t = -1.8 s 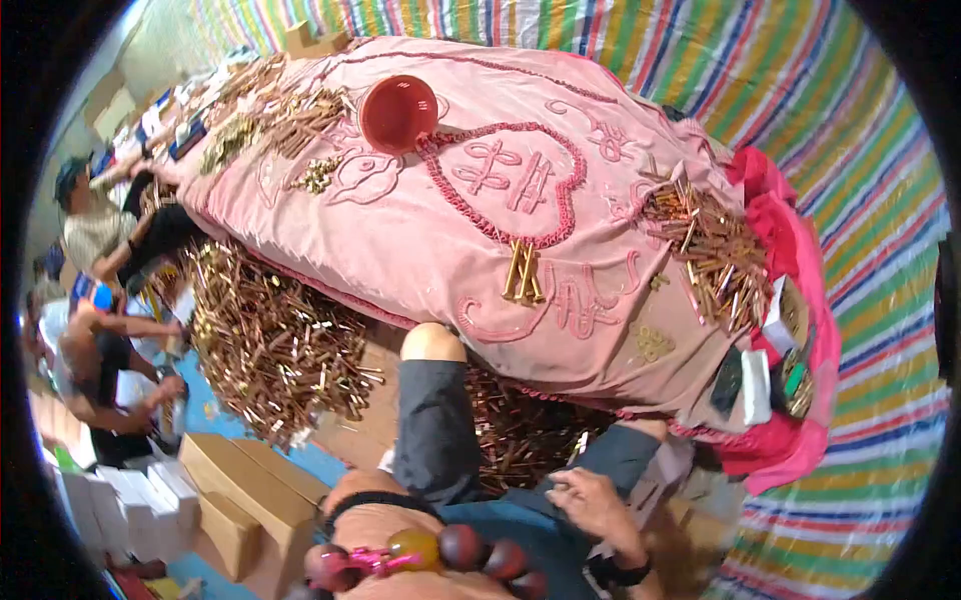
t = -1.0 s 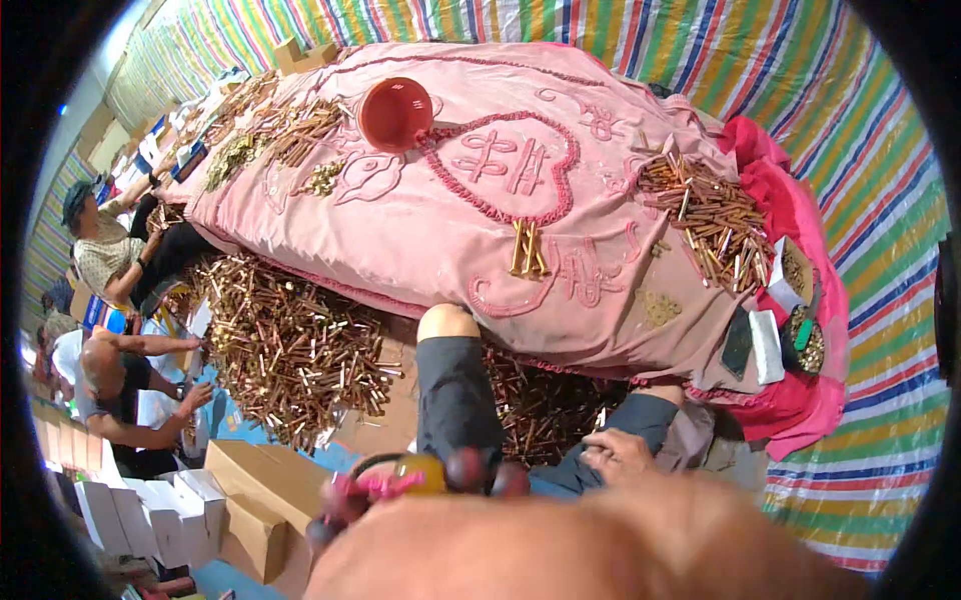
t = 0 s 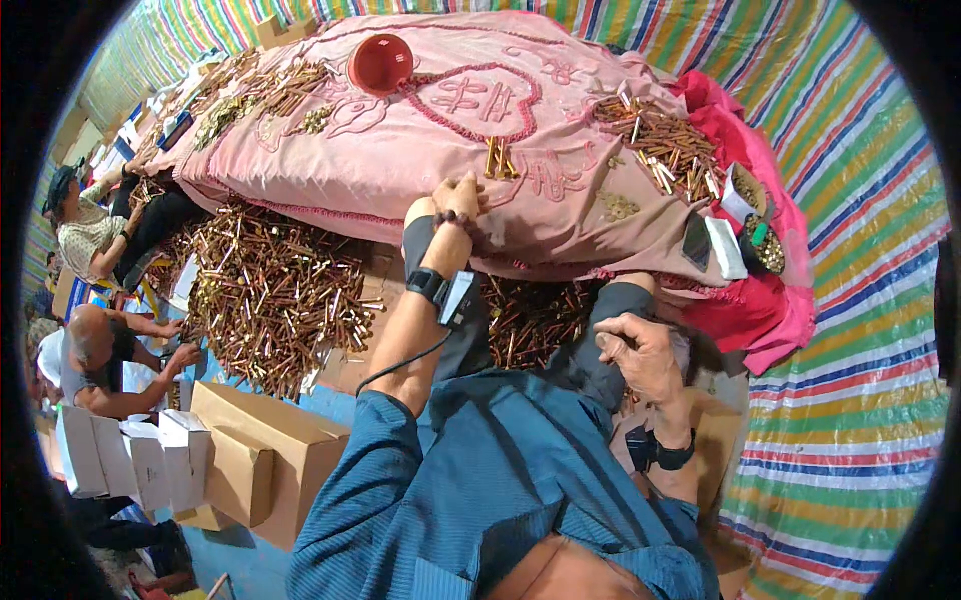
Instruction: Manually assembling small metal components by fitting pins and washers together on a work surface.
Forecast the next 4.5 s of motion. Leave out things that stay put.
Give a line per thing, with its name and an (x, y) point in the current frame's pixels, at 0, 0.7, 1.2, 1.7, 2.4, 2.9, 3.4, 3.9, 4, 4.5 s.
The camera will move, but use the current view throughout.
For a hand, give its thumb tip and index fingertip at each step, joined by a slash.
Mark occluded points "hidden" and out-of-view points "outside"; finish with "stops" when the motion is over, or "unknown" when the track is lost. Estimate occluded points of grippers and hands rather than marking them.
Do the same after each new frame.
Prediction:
gold threaded bolt: (490, 159) (490, 159) (487, 151) (490, 145) (537, 143) (519, 130) (543, 148) (543, 150) (545, 154) (550, 159)
left hand: (470, 171)/(472, 182) (497, 159)/(481, 167) (493, 165)/(479, 171) (486, 161)/(474, 170) (529, 176)/(527, 168) (507, 160)/(509, 154) (539, 181)/(541, 181) (540, 179)/(544, 179) (542, 184)/(546, 184) (547, 188)/(549, 189)
right hand: (599, 336)/(596, 328) (605, 230)/(604, 232) (592, 235)/(600, 234) (591, 234)/(603, 233) (617, 206)/(621, 212) (630, 177)/(632, 177) (619, 178)/(624, 179) (617, 184)/(617, 186) (622, 186)/(622, 188) (626, 189)/(626, 186)

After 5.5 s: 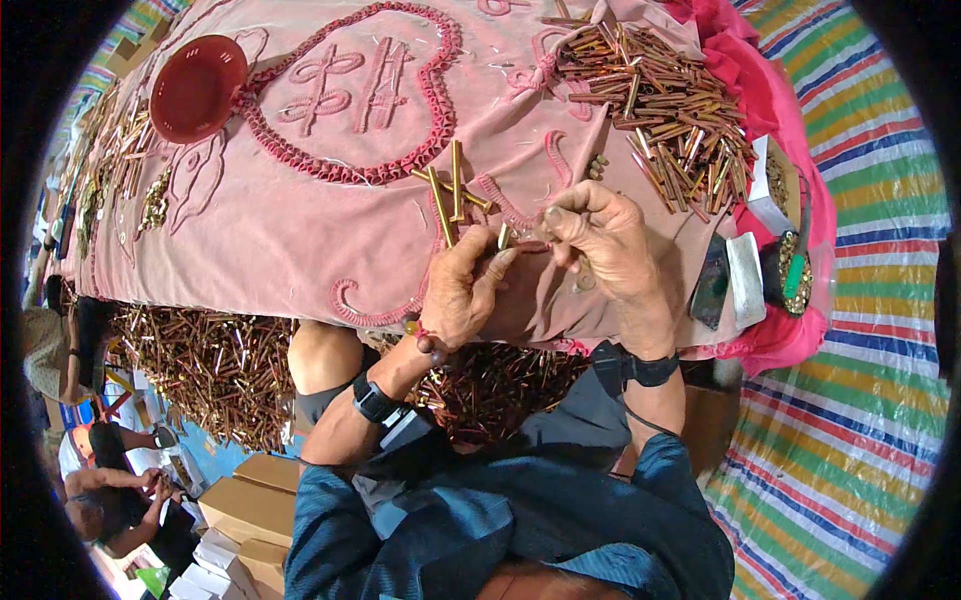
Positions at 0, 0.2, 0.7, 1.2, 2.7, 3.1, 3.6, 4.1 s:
copper-colored metal sleeve: hidden hidden hidden (641, 171) (571, 212) (522, 242) (494, 240) (506, 231)
small brass nut: hidden (622, 194) (622, 194) (622, 194) (622, 194) (622, 194) (614, 198) (572, 194)
flat brass washer: (544, 228) (519, 233) (494, 241) (486, 250) hidden hidden hidden hidden
left hand: (507, 255)/(507, 250) (512, 260)/(511, 250) (505, 257)/(506, 249) (503, 256)/(502, 219) (517, 267)/(520, 243) (513, 272)/(515, 246) (504, 268)/(500, 248) (508, 254)/(505, 226)
right hand: (552, 211)/(546, 214) (530, 218)/(528, 217) (554, 211)/(550, 207) (645, 191)/(656, 185) (573, 185)/(579, 198) (504, 245)/(516, 225) (611, 199)/(621, 193) (570, 199)/(566, 192)

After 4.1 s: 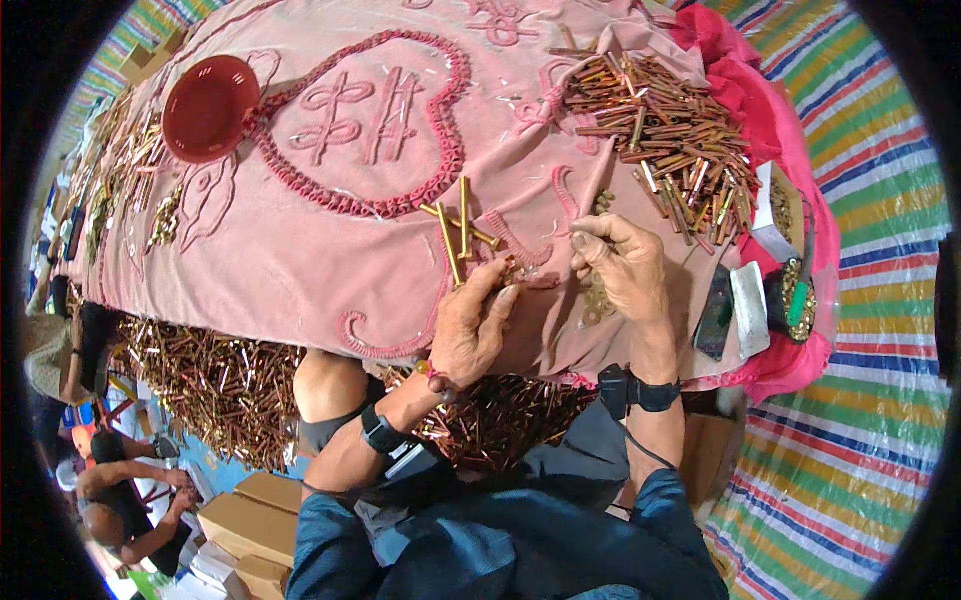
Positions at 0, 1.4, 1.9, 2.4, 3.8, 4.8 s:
copper-colored metal sleeve: (510, 268) (481, 260) (494, 282) (520, 296) (484, 270) (487, 272)
small brass nut: (575, 232) hidden (538, 260) (550, 249) (522, 315) (517, 267)
left hand: (512, 291)/(510, 263) (498, 276)/(494, 259) (503, 293)/(500, 293) (521, 307)/(514, 309) (496, 284)/(489, 291) (496, 285)/(483, 292)
right hand: (574, 236)/(569, 229) (536, 275)/(520, 261) (545, 268)/(541, 248) (554, 256)/(546, 236) (526, 323)/(526, 310) (522, 272)/(511, 258)

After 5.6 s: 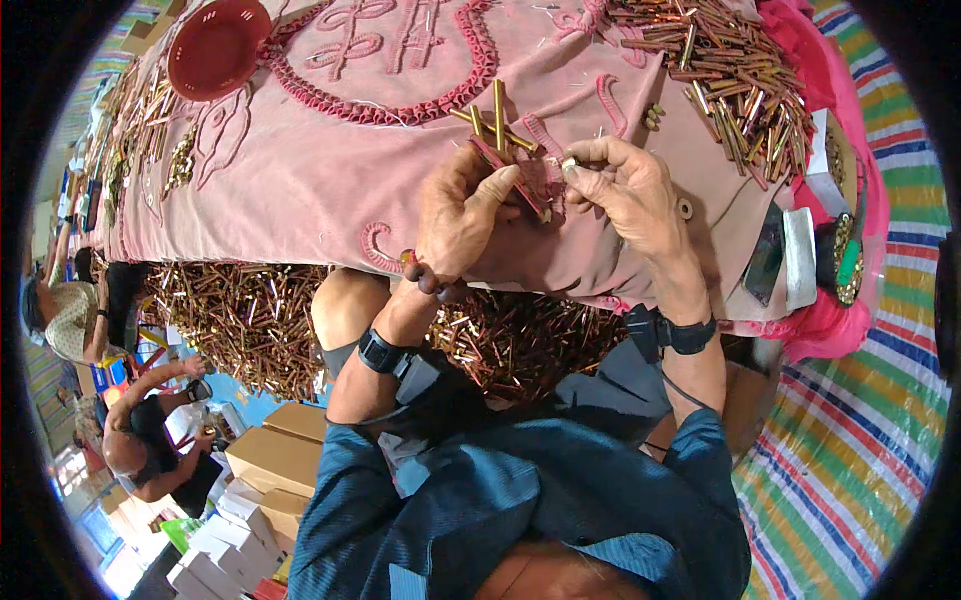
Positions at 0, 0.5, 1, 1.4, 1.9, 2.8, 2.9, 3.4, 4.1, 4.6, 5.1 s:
gold threaded bolt: hidden hidden hidden hidden hidden (559, 186) (570, 183) (508, 149) (504, 155) (528, 174) (541, 179)
copper-colored metal sleeve: (508, 175) (516, 186) (511, 181) (486, 170) (477, 160) (654, 143) (693, 137) (641, 134) (571, 159) stops
small brass nut: (569, 163) (564, 190) (571, 224) (540, 208) hidden hidden hidden hidden hidden hidden hidden
flat brass washer: (545, 214) (545, 220) (543, 217) (528, 203) (524, 195) (524, 191) (524, 190) (525, 188) (520, 195) (535, 218) hidden
left hand: (512, 168)/(514, 156) (523, 191)/(519, 181) (517, 177)/(512, 169) (482, 156)/(491, 160) (476, 157)/(498, 152) (536, 213)/(542, 186) (539, 211)/(544, 186) (512, 167)/(532, 156) (505, 173)/(527, 159) (523, 197)/(540, 188) (541, 211)/(550, 200)
right hand: (571, 171)/(563, 159) (562, 200)/(562, 187) (574, 230)/(570, 218) (548, 216)/(542, 214) (543, 210)/(540, 212) (648, 146)/(640, 139) (678, 140)/(667, 133) (659, 124)/(644, 133) (652, 135)/(655, 126) (702, 131)/(706, 130) (670, 135)/(670, 128)

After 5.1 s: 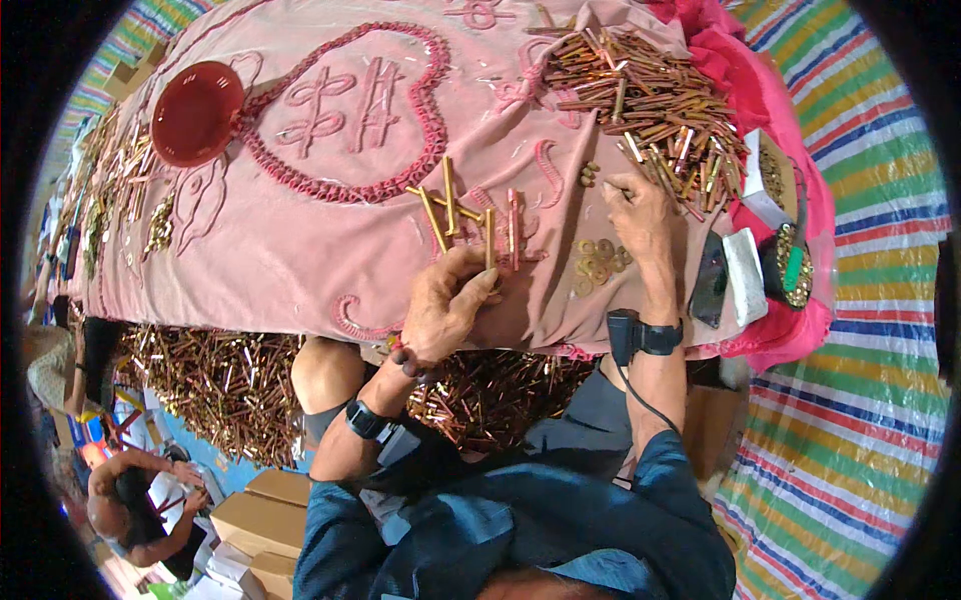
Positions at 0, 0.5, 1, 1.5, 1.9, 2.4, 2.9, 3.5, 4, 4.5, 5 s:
gold threaded bolt: (490, 246) (472, 241) (459, 242) (472, 250) (485, 250) (500, 261) (491, 275) (471, 259) (477, 252) (510, 293) (506, 281)
copper-colored metal sleeve: hidden hidden hidden (632, 152) (625, 155) (534, 204) (501, 237) (476, 268) (477, 259) (503, 297) (500, 287)
small brass nut: hidden hidden hidden hidden hidden hidden hidden hidden (509, 235) (523, 259) (558, 232)
left hand: (491, 275)/(499, 264) (481, 273)/(486, 258) (467, 270)/(472, 262) (477, 279)/(480, 269) (485, 281)/(484, 275) (497, 282)/(494, 271) (494, 288)/(489, 266) (478, 277)/(478, 256) (481, 270)/(479, 247) (502, 305)/(509, 278) (502, 296)/(509, 272)
right hand: (606, 187)/(606, 180) (575, 199)/(575, 202) (626, 182)/(630, 179) (624, 174)/(637, 167) (612, 165)/(614, 173) (533, 215)/(520, 208) (501, 252)/(500, 252) (493, 286)/(503, 278) (517, 237)/(498, 226) (530, 259)/(518, 245) (568, 224)/(552, 220)

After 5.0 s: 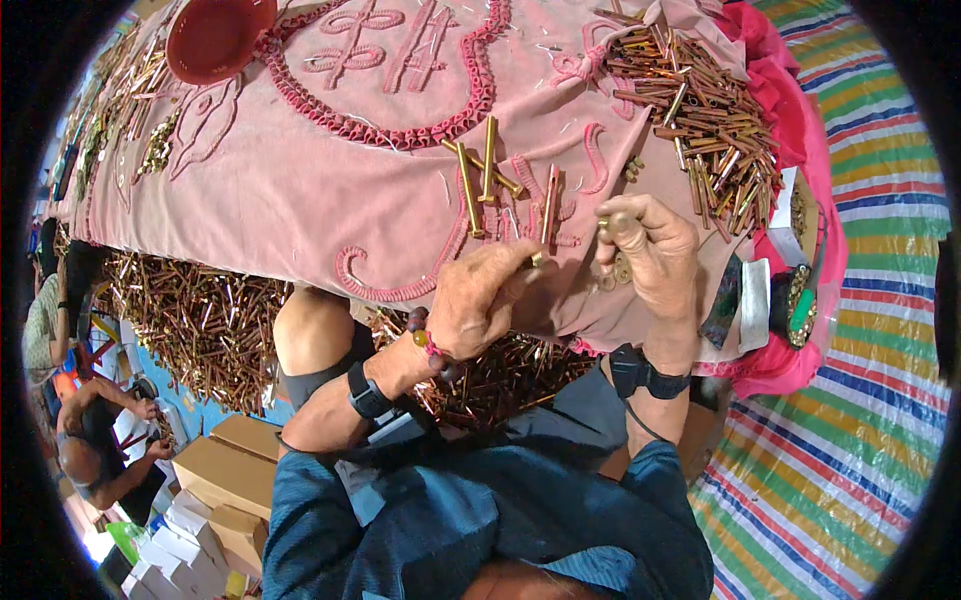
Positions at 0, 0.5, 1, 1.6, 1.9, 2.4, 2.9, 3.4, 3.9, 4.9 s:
gold threaded bolt: (536, 261) (537, 250) hidden hidden hidden hidden hidden (516, 235) (507, 228) (512, 226)
copper-colored metal sleeve: (550, 207) (550, 207) (550, 207) (550, 207) (550, 207) (550, 207) (550, 207) (552, 206) (699, 188) (690, 204)
copper-colored metal sleeve: (530, 267) (531, 256) (527, 255) hidden hidden hidden hidden (513, 246) (504, 239) (510, 238)
small brass nut: (605, 223) (551, 239) (538, 247) (546, 248) (532, 247) (529, 247) (524, 250) (517, 231) (508, 221) (514, 219)
left hand: (527, 276)/(542, 253) (526, 269)/(537, 234) (528, 269)/(537, 234) (519, 270)/(537, 237) (504, 273)/(521, 239) (505, 269)/(517, 241) (503, 270)/(512, 246) (516, 255)/(511, 243) stops
right hand: (619, 218)/(600, 209) (557, 244)/(552, 223) (553, 250)/(551, 236) (540, 257)/(549, 226) (517, 261)/(544, 242) (513, 259)/(540, 235) (514, 260)/(544, 242) (542, 209)/(566, 216) (703, 193)/(709, 195) (688, 202)/(695, 219)

